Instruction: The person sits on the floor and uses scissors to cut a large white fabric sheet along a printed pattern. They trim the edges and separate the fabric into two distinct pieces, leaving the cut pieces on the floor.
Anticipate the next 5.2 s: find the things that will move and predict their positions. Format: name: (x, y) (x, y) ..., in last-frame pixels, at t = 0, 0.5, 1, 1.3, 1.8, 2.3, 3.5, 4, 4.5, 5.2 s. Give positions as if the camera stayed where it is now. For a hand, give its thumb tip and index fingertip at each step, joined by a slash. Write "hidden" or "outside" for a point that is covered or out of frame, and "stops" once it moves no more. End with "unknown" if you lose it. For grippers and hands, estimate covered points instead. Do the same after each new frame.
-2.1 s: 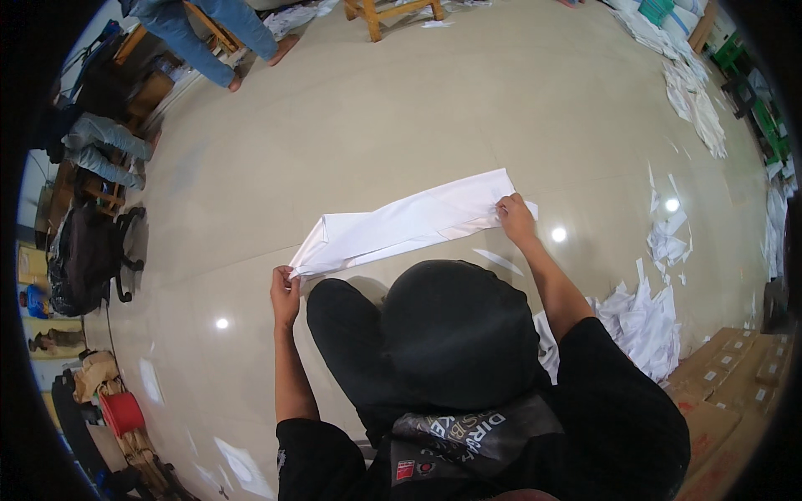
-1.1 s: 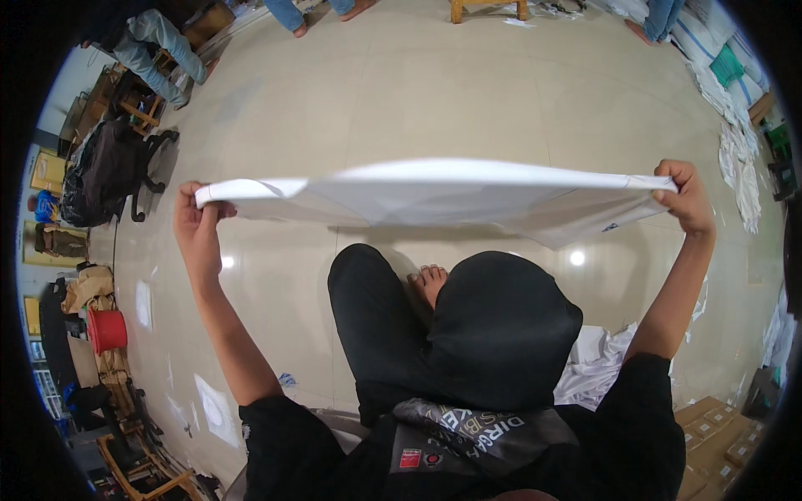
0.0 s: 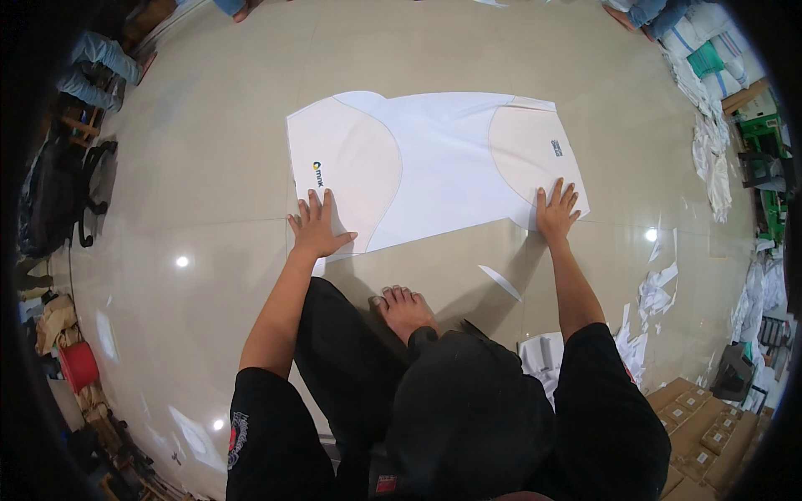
large white fabric sheet with blue logo: (441, 165) (454, 183) (457, 183) (457, 183) (457, 183) (457, 183) (449, 187) stops
black scissors: (476, 332) hidden hidden hidden (480, 315) (458, 304) (444, 287) (442, 274) (439, 264) (435, 244)
left hand: (353, 238)/(326, 191) (360, 262)/(340, 212) (431, 252)/(427, 254) (415, 263)/(410, 265) (417, 269)/(422, 271) (420, 271)/(426, 275) (426, 259)/(431, 269) (427, 259)/(430, 270) (426, 260)/(432, 271) (425, 265)/(431, 271)
right hand: (539, 191)/(562, 180) (543, 241)/(559, 229) (501, 361)/(503, 348) (508, 362)/(512, 352) (498, 376)/(497, 366) (455, 331)/(463, 335) (437, 306)/(444, 320) (434, 290)/(442, 306) (432, 278)/(440, 295) (427, 258)/(433, 274)

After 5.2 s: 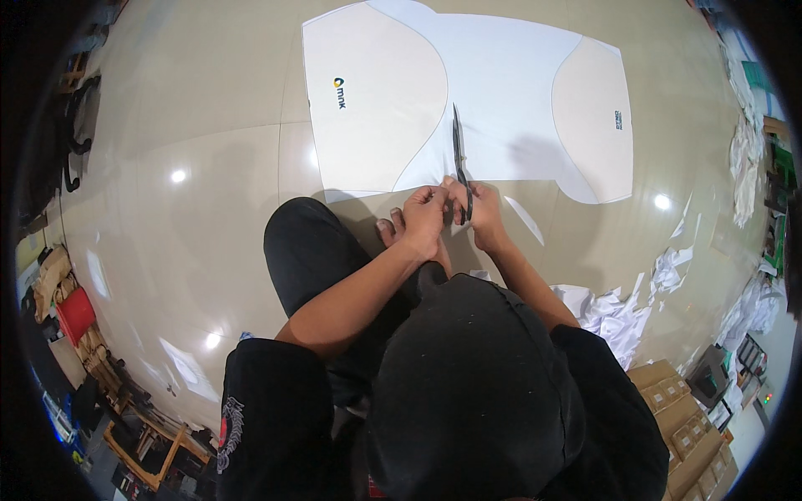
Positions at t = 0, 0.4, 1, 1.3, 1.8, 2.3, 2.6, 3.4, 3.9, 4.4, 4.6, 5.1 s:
black scissors: (460, 164) (457, 154) (457, 138) (455, 138) (455, 126) (455, 126) (456, 127) (458, 111) stops
right hand: (449, 179)/(453, 199) (445, 167)/(449, 186) (445, 149)/(447, 169) (442, 149)/(446, 167) (442, 136)/(446, 156) (442, 142)/(447, 155) (446, 147)/(449, 159) (447, 126)/(452, 141) (448, 125)/(453, 138) (448, 128)/(456, 138) stops

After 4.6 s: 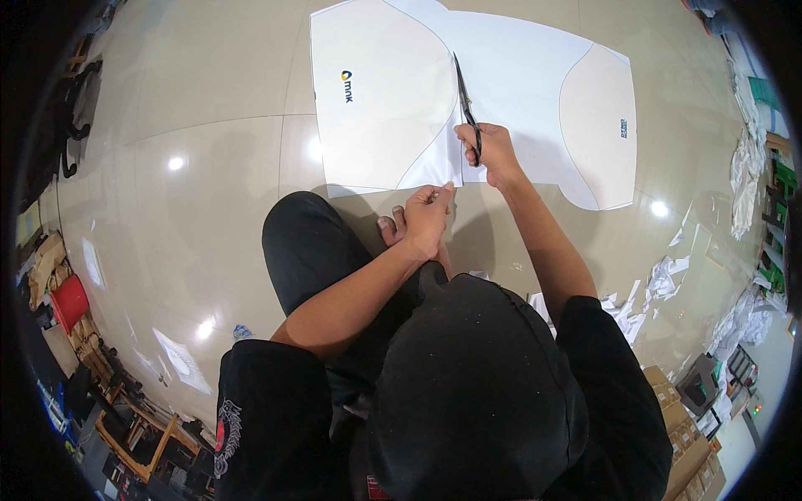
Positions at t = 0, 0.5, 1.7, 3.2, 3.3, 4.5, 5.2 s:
large white fabric sheet with blue logo: (493, 100) (493, 99) (494, 96) (502, 96) (502, 96) (540, 104) (540, 104)
cream fabric piece with mnk logo: hidden hidden hidden hidden hidden (372, 64) (274, 136)
black scissors: (467, 109) (469, 106) (470, 97) (457, 83) (457, 81) (503, 191) (516, 291)
left hand: (451, 184)/(451, 199) (451, 185)/(452, 196) (451, 186)/(450, 198) (451, 187)/(451, 200) (451, 186)/(451, 198) (331, 137)/(341, 133) (191, 233)/(197, 229)
right hand: (457, 128)/(464, 138) (460, 125)/(468, 137) (462, 115)/(472, 127) (443, 96)/(451, 110) (443, 93)/(451, 107) (492, 217)/(508, 228) (511, 311)/(520, 305)

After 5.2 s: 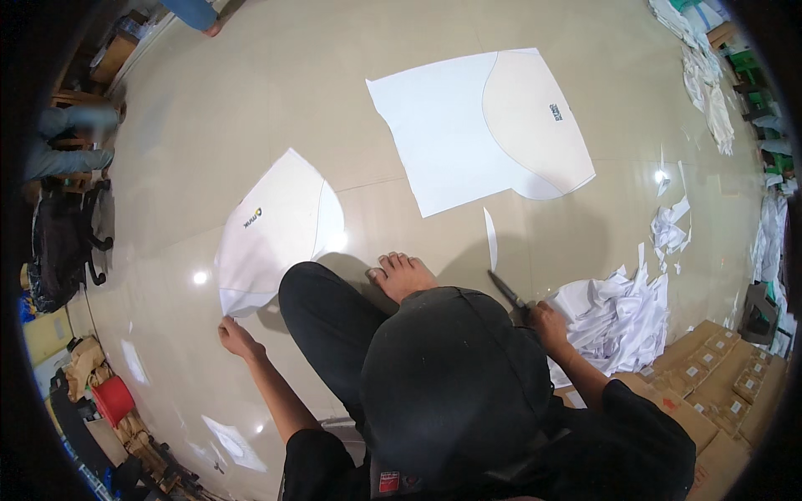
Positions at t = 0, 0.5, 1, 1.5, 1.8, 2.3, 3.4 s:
large white fabric sheet with blue logo: (482, 125) (483, 125) (426, 131) (404, 143) stops
cream fabric piece with mnk logo: (276, 228) (261, 239) (261, 239) (261, 239) (261, 239) (263, 235) (256, 283)
left hand: (223, 317)/(227, 314) (451, 228)/(449, 201) (313, 140)/(293, 121) (367, 219)/(354, 182) (371, 223)/(368, 194) (276, 238)/(258, 231) (257, 320)/(253, 318)
right hand: (525, 322)/(532, 314) (565, 184)/(571, 173) (410, 236)/(406, 224) (486, 199)/(489, 176) (516, 196)/(515, 171) (510, 247)/(510, 221) (513, 235)/(516, 226)

